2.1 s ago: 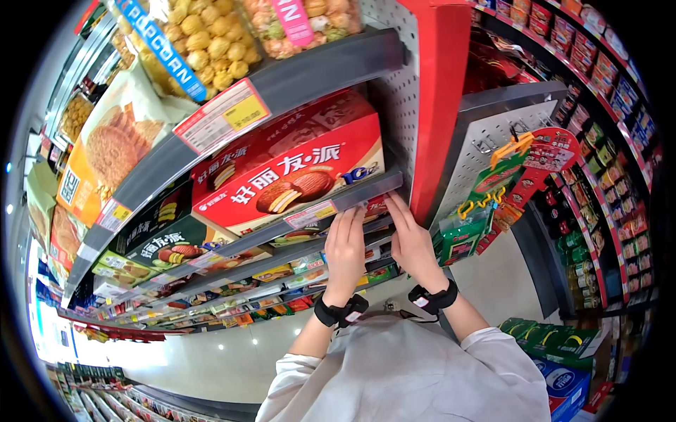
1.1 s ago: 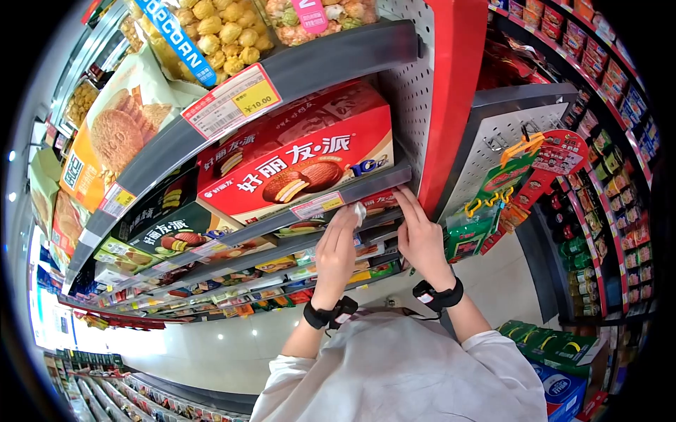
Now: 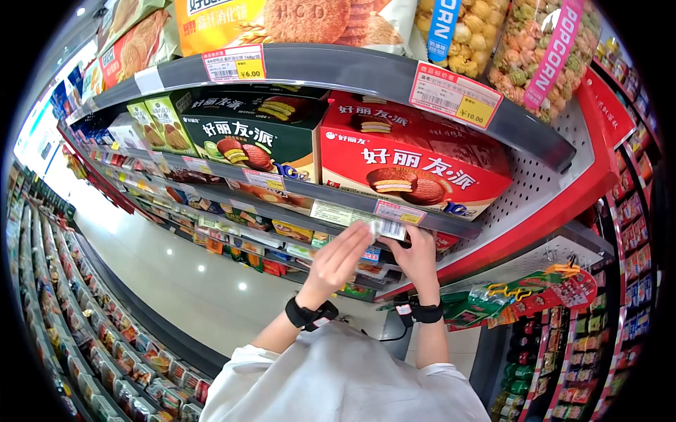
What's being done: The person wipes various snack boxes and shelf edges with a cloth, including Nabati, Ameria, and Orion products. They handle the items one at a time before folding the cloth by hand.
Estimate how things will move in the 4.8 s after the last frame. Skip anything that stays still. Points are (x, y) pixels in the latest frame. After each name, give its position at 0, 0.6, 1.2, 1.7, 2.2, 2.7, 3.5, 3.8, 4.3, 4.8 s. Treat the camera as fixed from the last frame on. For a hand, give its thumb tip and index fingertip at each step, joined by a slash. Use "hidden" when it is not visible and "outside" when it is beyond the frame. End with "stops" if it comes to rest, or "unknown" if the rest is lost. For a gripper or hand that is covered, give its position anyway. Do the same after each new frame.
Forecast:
white wiping cloth: (373, 227) (326, 212) (403, 233) (323, 213) (244, 211) (206, 203) (207, 193) (211, 181) (221, 191) (232, 201)
dark snack box with pale green barcode side: (357, 222) (358, 221) (357, 220) (359, 222) (327, 210) (324, 209) (324, 209) (324, 209) hidden hidden
left hand: (356, 242)/(368, 234) (319, 231)/(326, 215) (385, 252)/(399, 233) (305, 229)/(310, 214) (234, 219)/(234, 209) (199, 211)/(198, 202) (201, 203)/(197, 192) (204, 192)/(204, 181) (257, 203)/(258, 193) (227, 209)/(227, 203)
right hand: (383, 240)/(394, 223) (382, 240)/(395, 225) (390, 240)/(398, 224) (383, 242)/(399, 224) (352, 224)/(372, 204) (286, 198)/(305, 189) (292, 206)/(306, 197) (289, 209)/(307, 195) (289, 201)/(304, 194) (289, 208)/(307, 198)

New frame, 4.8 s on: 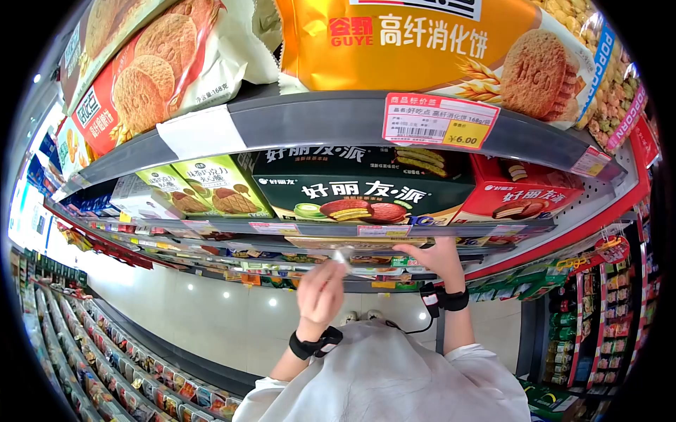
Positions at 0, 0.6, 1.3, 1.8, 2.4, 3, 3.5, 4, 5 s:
white wiping cloth: (340, 261) (383, 242) (387, 242) (359, 241) (303, 242) (351, 246) (377, 245) (312, 247) (292, 252)
left hand: (332, 271)/(339, 267) (378, 261)/(388, 249) (381, 267)/(392, 247) (355, 262)/(367, 248) (300, 258)/(307, 248) (337, 262)/(350, 249) (370, 268)/(380, 250) (306, 259)/(313, 250) (287, 261)/(290, 251)

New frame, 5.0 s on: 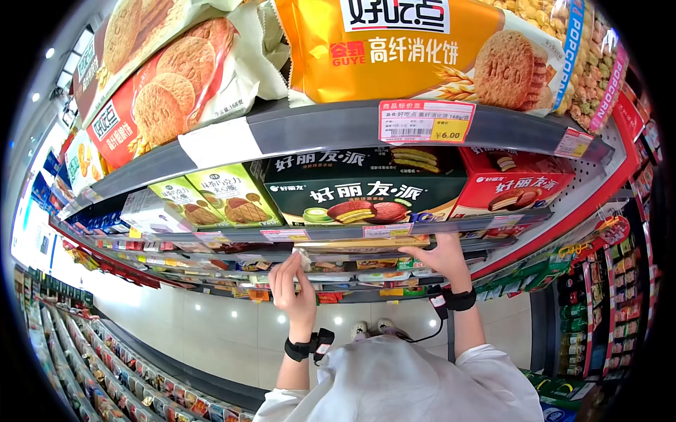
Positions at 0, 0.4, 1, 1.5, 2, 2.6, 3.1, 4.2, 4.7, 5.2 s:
white wiping cloth: (302, 257) (389, 246) (316, 248) (292, 264) (269, 277) (247, 359) (198, 326) (201, 294) stops
cream and brown Orion cocoa pie box: hidden hidden hidden hidden (249, 243) (249, 243) (249, 243) (262, 238) (249, 243) (248, 246)
left hand: (297, 266)/(300, 256) (386, 261)/(391, 252) (311, 253)/(310, 248) (413, 265)/(417, 253) (269, 282)/(268, 280) (251, 364)/(247, 361) (202, 329)/(197, 326) (205, 300)/(200, 295) stops
right hand: (402, 252)/(415, 229) (412, 237)/(419, 226) (410, 240)/(418, 228) (411, 240)/(416, 226) (412, 238)/(417, 228) (356, 289)/(338, 283) (265, 252)/(268, 234) (269, 244)/(287, 236) (266, 260)/(271, 238) (268, 265)/(268, 241)

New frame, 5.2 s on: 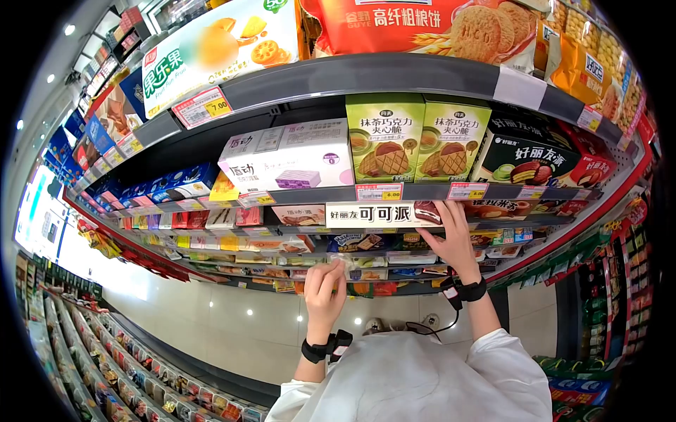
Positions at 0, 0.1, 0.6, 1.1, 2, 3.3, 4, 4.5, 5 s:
white wiping cloth: (341, 263) (340, 259) (355, 213) (343, 221) (334, 220) hidden (333, 229) (409, 229) (348, 218)
cream and brown Orion cocoa pie box: (386, 214) (386, 214) (388, 217) (386, 220) (384, 226) (384, 228) stops
left hand: (339, 272)/(342, 265) (337, 269)/(340, 261) (357, 230)/(359, 219) (344, 233)/(348, 225) (336, 231)/(338, 224) (443, 251)/(451, 243) (328, 240)/(331, 234) (409, 242)/(414, 235) (348, 226)/(352, 221)
right hand: (422, 230)/(435, 201) (421, 231)/(435, 202) (424, 230)/(434, 204) (424, 232)/(430, 207) (427, 235)/(432, 208) (437, 236)/(435, 216) (431, 248)/(430, 234) (428, 251)/(427, 244) (425, 252)/(425, 247)

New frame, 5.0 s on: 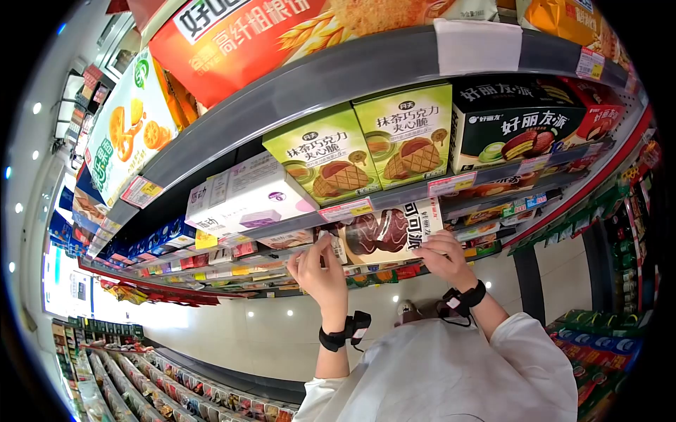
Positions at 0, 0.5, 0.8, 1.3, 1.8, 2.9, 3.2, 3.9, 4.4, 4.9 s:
white wiping cloth: (326, 238) (404, 218) (381, 231) (340, 255) (298, 278) (351, 270) (430, 267) (426, 278) (358, 312) (415, 286)
cream and brown Orion cocoa pie box: (380, 232) (381, 234) (385, 233) (380, 234) (378, 249) (404, 268) (405, 265) (369, 279) (387, 266) (374, 277)
left hand: (328, 246)/(330, 241) (402, 229)/(407, 226) (348, 233)/(352, 228) (390, 238)/(398, 236) (295, 287)/(297, 283) (354, 287)/(362, 278) (434, 286)/(446, 278) (409, 294)/(419, 290) (349, 320)/(349, 323) (419, 309)/(426, 308)
right hand: (420, 253)/(417, 251) (424, 255)/(419, 251) (421, 256)/(418, 253) (423, 254)/(419, 249) (423, 275)/(422, 253) (454, 242)/(453, 232) (457, 239)/(455, 231) (422, 263)/(427, 252) (439, 251)/(442, 241) (427, 260)/(430, 250)

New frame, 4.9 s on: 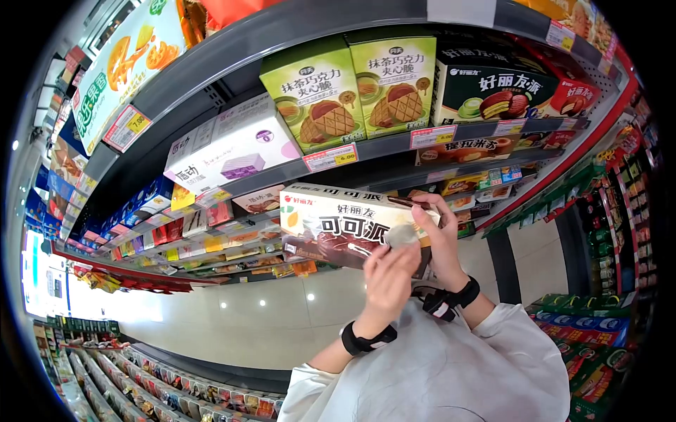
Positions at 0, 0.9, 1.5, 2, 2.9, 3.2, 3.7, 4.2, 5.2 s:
white wiping cloth: (401, 236) (323, 271) (325, 273) (322, 273) (329, 276) (328, 278) (328, 279) (347, 263) (369, 332)
cream and brown Orion cocoa pie box: (359, 229) (394, 210) (386, 199) (364, 179) (350, 176) stops
left hand: (407, 261)/(415, 259) (309, 283)/(300, 266) (308, 284)/(302, 266) (308, 281)/(299, 260) (315, 283)/(310, 269) (315, 285)/(310, 271) (316, 285)/(310, 274) (337, 272)/(328, 263) (364, 344)/(359, 341)
right hand: (413, 208)/(415, 201) (440, 227)/(456, 206) (429, 211)/(446, 189) (394, 172)/(409, 156) (387, 154)/(391, 145) (393, 152)/(398, 143) (406, 157)/(401, 147) (398, 249)/(399, 235) (364, 310)/(362, 303)

